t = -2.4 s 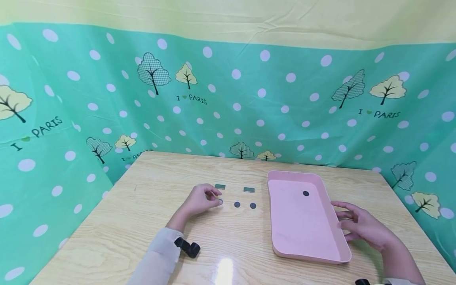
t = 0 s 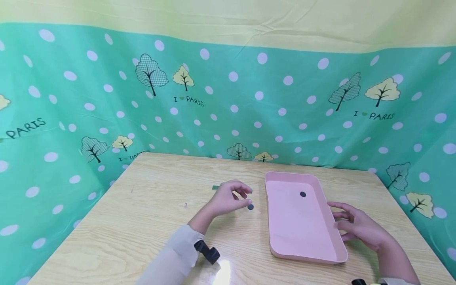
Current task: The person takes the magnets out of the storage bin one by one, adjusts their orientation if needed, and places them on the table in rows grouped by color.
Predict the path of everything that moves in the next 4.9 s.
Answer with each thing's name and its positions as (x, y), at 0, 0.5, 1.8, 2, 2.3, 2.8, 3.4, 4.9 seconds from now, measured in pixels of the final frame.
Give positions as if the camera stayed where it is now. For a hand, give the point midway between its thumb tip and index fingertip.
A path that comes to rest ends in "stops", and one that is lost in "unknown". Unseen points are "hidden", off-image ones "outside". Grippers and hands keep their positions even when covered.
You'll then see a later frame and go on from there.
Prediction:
left hand: (249, 198) (264, 196) (292, 190) (294, 190) (299, 194) (301, 195) (302, 196) (303, 200)

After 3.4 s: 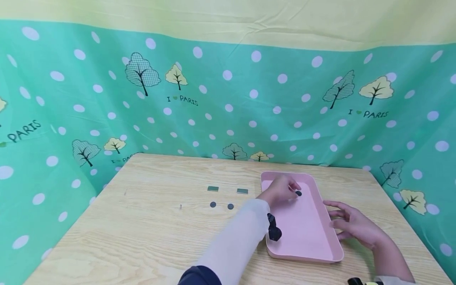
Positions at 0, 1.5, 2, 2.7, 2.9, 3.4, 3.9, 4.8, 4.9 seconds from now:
dark round magnet: (299, 193) (299, 196) (299, 192) (296, 190) (295, 188) (290, 187) (284, 188) (267, 191) (265, 191)
left hand: (298, 195) (299, 199) (299, 194) (297, 192) (297, 191) (292, 190) (285, 191) (267, 193) (266, 194)

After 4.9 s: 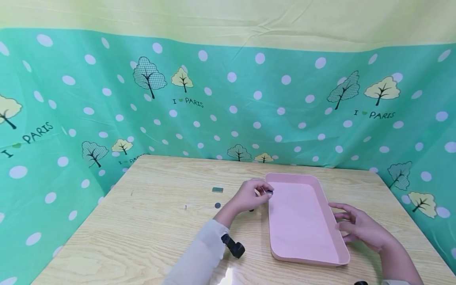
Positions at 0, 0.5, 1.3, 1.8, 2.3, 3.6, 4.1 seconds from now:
dark round magnet: (269, 192) (260, 192) (242, 193) (228, 192) (216, 194) (201, 201) (202, 203)
left hand: (270, 194) (261, 195) (243, 195) (228, 195) (215, 197) (199, 204) (201, 205)

